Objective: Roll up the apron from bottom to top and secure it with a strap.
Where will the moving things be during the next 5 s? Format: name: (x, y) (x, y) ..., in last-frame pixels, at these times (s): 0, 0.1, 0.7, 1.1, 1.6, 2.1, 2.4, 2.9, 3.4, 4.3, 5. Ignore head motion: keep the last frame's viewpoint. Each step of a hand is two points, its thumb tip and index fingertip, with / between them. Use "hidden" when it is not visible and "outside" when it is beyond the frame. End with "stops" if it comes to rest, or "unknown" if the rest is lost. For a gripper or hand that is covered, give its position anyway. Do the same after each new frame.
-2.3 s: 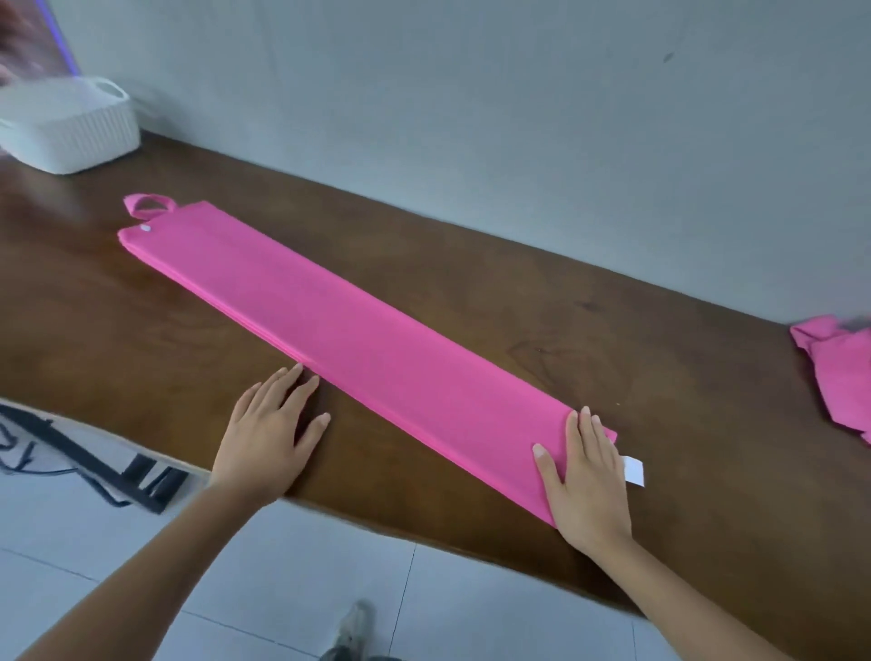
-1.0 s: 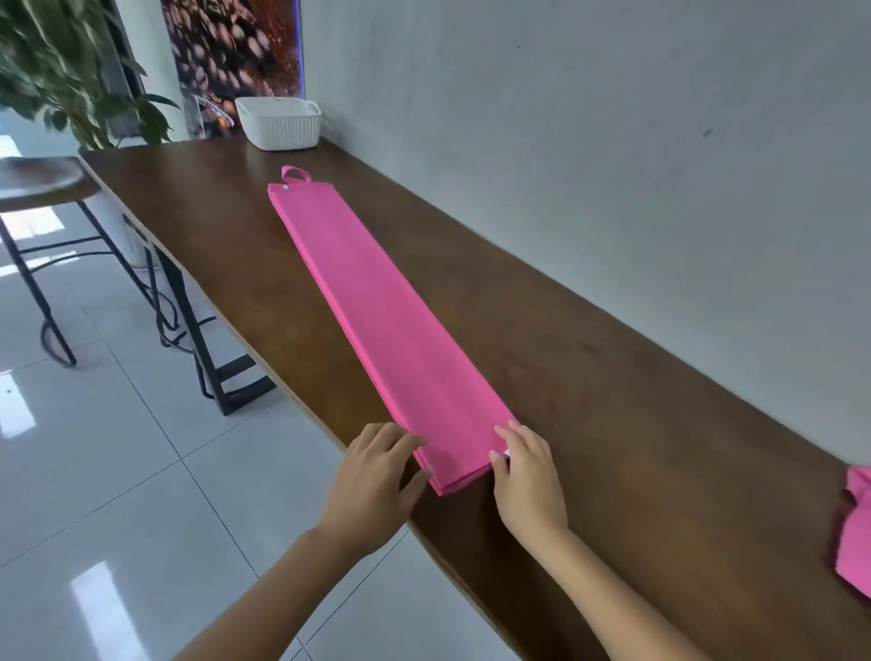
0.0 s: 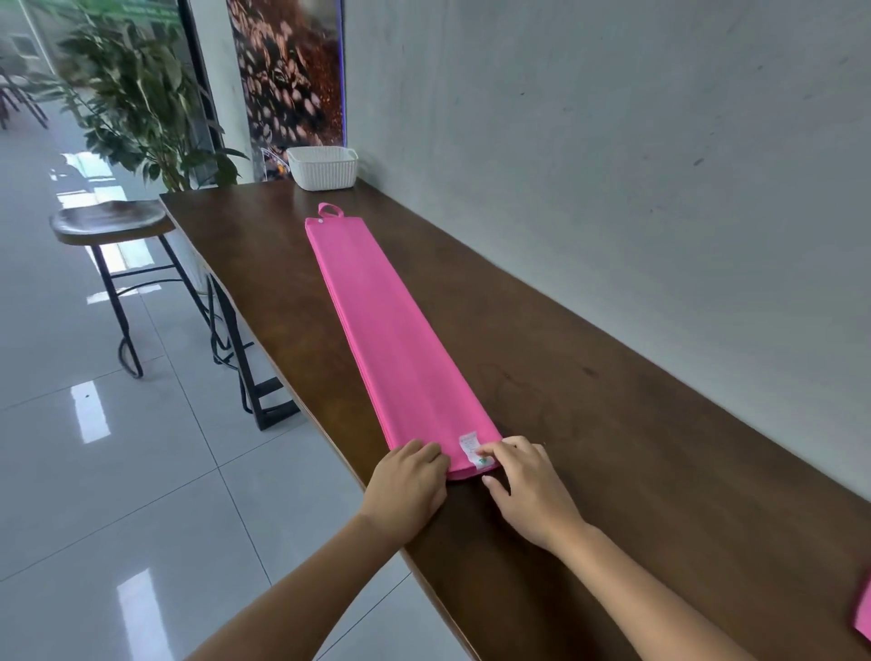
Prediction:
pink apron: (384, 335) (386, 338) (387, 352) (388, 347) (390, 349) (390, 345) (389, 354) (389, 355) (387, 349) (388, 359) (386, 351)
left hand: (439, 488)/(438, 486) (434, 479)/(429, 486) (423, 496)/(411, 493) (408, 469)/(397, 470) (401, 487)/(387, 483) (397, 467)/(381, 480) (393, 467)/(380, 482) (398, 478)/(399, 482) (409, 468)/(401, 467) (419, 480)/(404, 477) (405, 443)/(388, 449)
right hand: (484, 476)/(479, 448) (481, 482)/(474, 462) (467, 480)/(462, 470) (466, 455)/(464, 453) (472, 489)/(466, 472) (474, 453)/(465, 456) (470, 458)/(477, 449) (465, 473)/(463, 470) (459, 467)/(455, 458) (455, 454)/(460, 458) (447, 439)/(458, 439)

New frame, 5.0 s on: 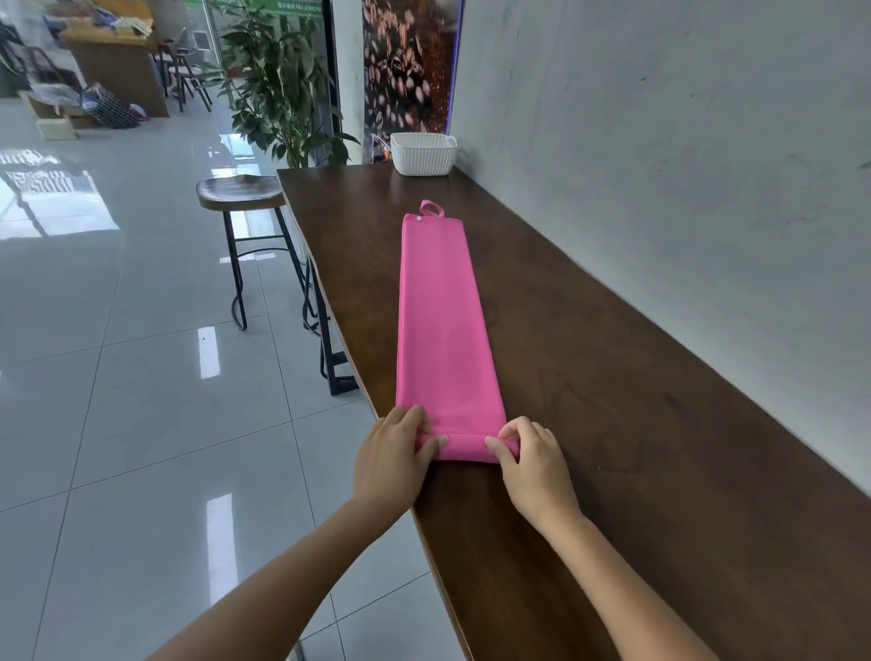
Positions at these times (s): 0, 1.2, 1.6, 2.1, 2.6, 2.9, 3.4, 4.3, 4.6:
pink apron: (444, 338) (435, 310) (429, 302) (422, 293) (421, 293) (426, 288) (426, 282) (414, 294) (414, 291)
left hand: (444, 433)/(427, 436) (427, 400)/(420, 398) (421, 386)/(420, 383) (414, 374)/(411, 373) (408, 350)/(388, 353) (408, 359)/(408, 346) (412, 350)/(408, 340) (389, 333)/(390, 329) (392, 350)/(393, 336)
right hand: (489, 439)/(501, 441) (485, 402)/(500, 397) (484, 381)/(507, 387) (475, 360)/(490, 371) (465, 358)/(477, 369) (465, 341)/(487, 359) (466, 323)/(479, 342) (447, 352)/(460, 348) (444, 331)/(454, 326)

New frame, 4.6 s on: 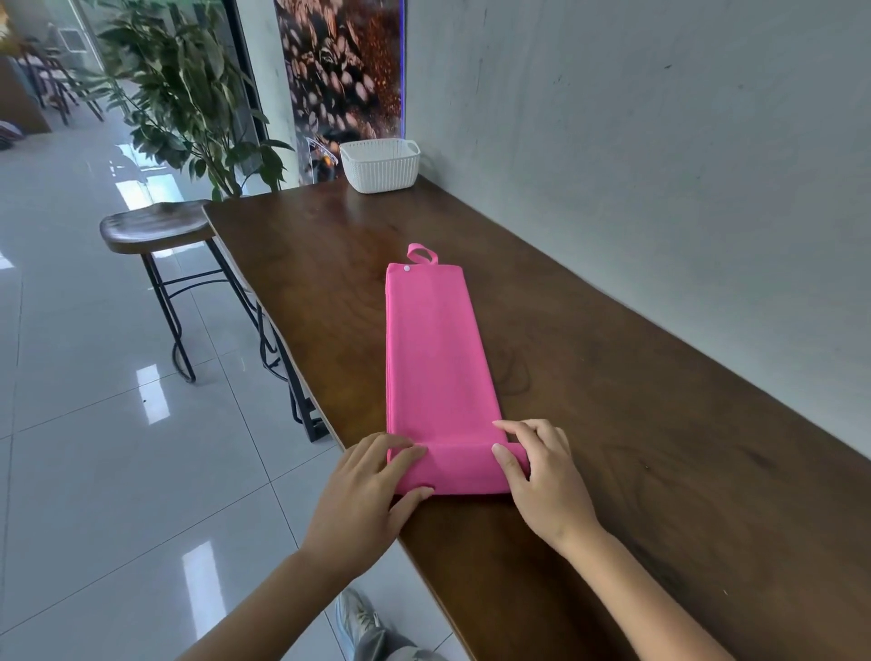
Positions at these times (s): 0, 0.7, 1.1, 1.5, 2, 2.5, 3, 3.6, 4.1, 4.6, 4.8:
pink apron: (440, 384) (434, 379) (428, 385) (428, 377) (428, 369) (426, 397) (422, 402) (421, 386) (422, 403) (423, 418) (420, 412)
left hand: (432, 484)/(423, 452) (423, 471)/(412, 431) (415, 446)/(401, 431) (405, 433)/(404, 416) (421, 447)/(403, 394) (416, 460)/(388, 435) (401, 453)/(404, 437) (430, 464)/(404, 407) (423, 454)/(404, 431) (414, 456)/(408, 413) (415, 469)/(414, 421)
right hand: (497, 442)/(496, 418) (482, 465)/(491, 423) (474, 442)/(480, 433) (468, 411)/(481, 406) (463, 438)/(477, 396) (475, 463)/(480, 419) (467, 427)/(470, 424) (449, 417)/(465, 383) (452, 466)/(462, 410) (462, 449)/(458, 407) (458, 423)/(455, 393)

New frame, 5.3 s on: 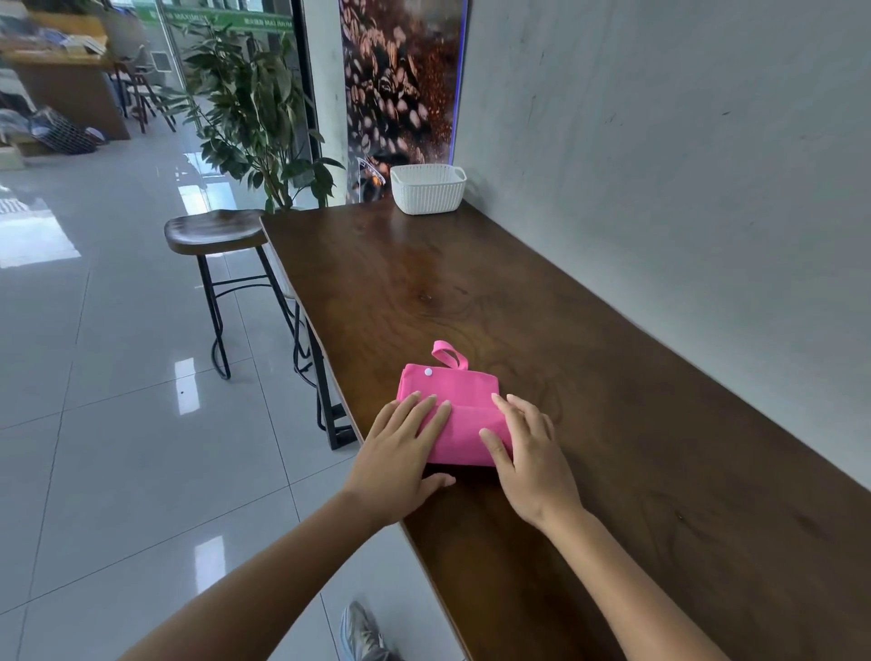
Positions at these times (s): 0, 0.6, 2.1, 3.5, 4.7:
pink apron: (456, 418) (463, 433) (454, 419) (375, 462) (253, 484)
left hand: (459, 477)/(447, 406) (450, 459)/(444, 418) (472, 455)/(453, 377) (402, 388)/(389, 366) (240, 414)/(310, 418)
right hand: (485, 429)/(496, 393) (488, 463)/(499, 414) (538, 377)/(502, 388) (467, 472)/(455, 500) (280, 471)/(335, 372)

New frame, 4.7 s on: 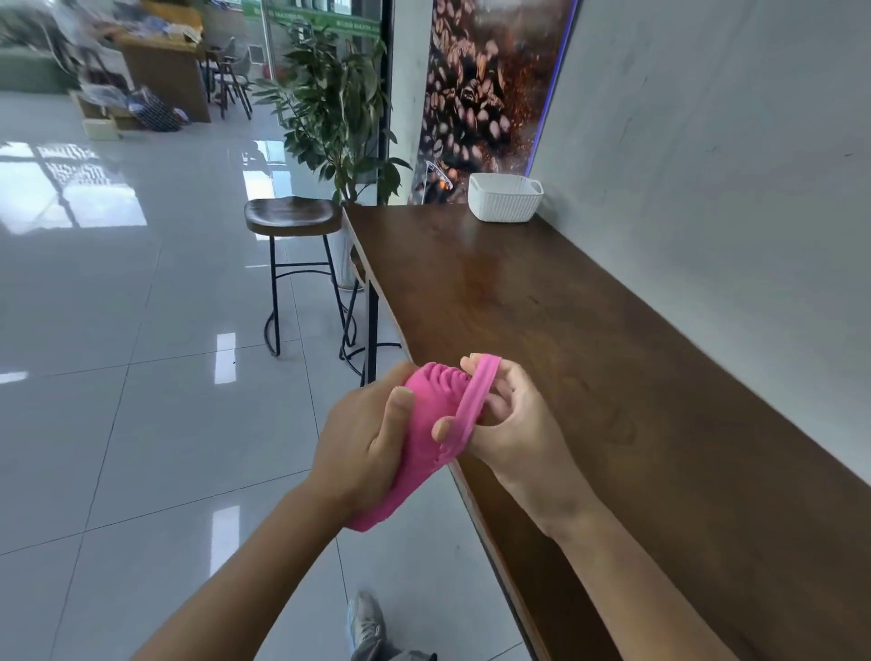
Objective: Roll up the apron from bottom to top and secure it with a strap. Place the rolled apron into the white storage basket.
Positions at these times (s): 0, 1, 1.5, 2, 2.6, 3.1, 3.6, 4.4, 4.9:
pink apron: (418, 439) (398, 248) (420, 235) (450, 178) (495, 152) (498, 173) (478, 171) hidden hidden
left hand: (404, 377)/(434, 394) (394, 288)/(399, 263) (412, 260)/(408, 247) (453, 193)/(436, 190) (505, 170)/(492, 163) (504, 192)/(493, 179) (516, 184)/(516, 175) (481, 329)/(495, 329) (476, 455)/(495, 452)
right hand: (428, 433)/(463, 354) (414, 255)/(412, 235) (456, 233)/(453, 236) (475, 278)/(487, 274) (477, 273)/(489, 267) (478, 271)/(492, 265) (489, 277)/(507, 283) (475, 378)/(494, 393) (445, 566)/(479, 595)

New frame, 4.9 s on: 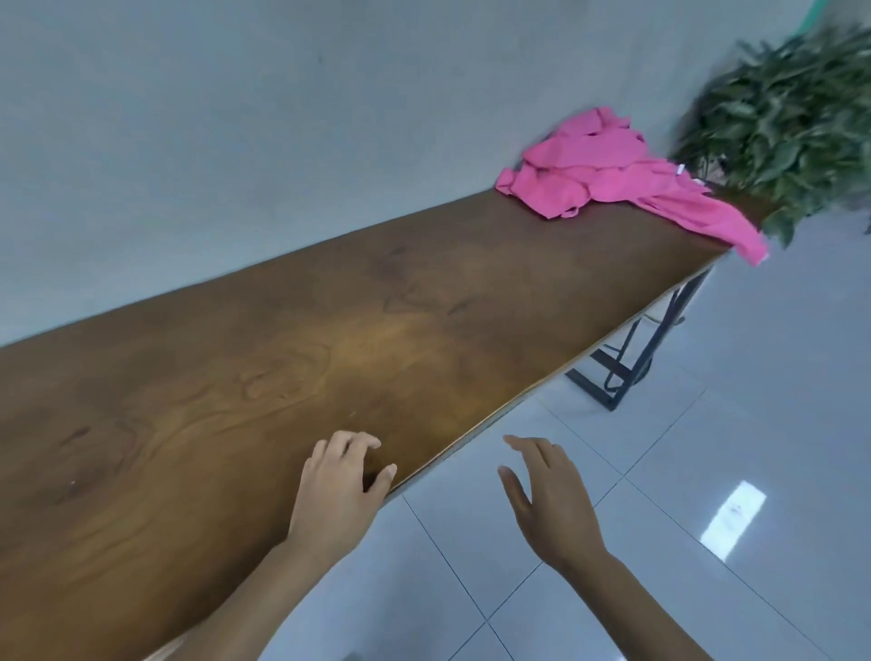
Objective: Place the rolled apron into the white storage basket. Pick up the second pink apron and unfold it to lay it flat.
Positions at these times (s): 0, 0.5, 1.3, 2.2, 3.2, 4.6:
pink apron: (593, 158) (593, 158) (593, 158) (598, 160) (599, 140) (597, 203)
left hand: (387, 466)/(376, 450) (492, 375)/(482, 365) (544, 260)/(523, 249) (551, 242)/(523, 233) (549, 237)/(524, 235) (578, 181)/(571, 194)
right hand: (503, 468)/(504, 443) (613, 408)/(606, 398) (664, 300)/(659, 295) (589, 185)/(594, 178) (628, 93)/(624, 101) (623, 190)/(612, 171)

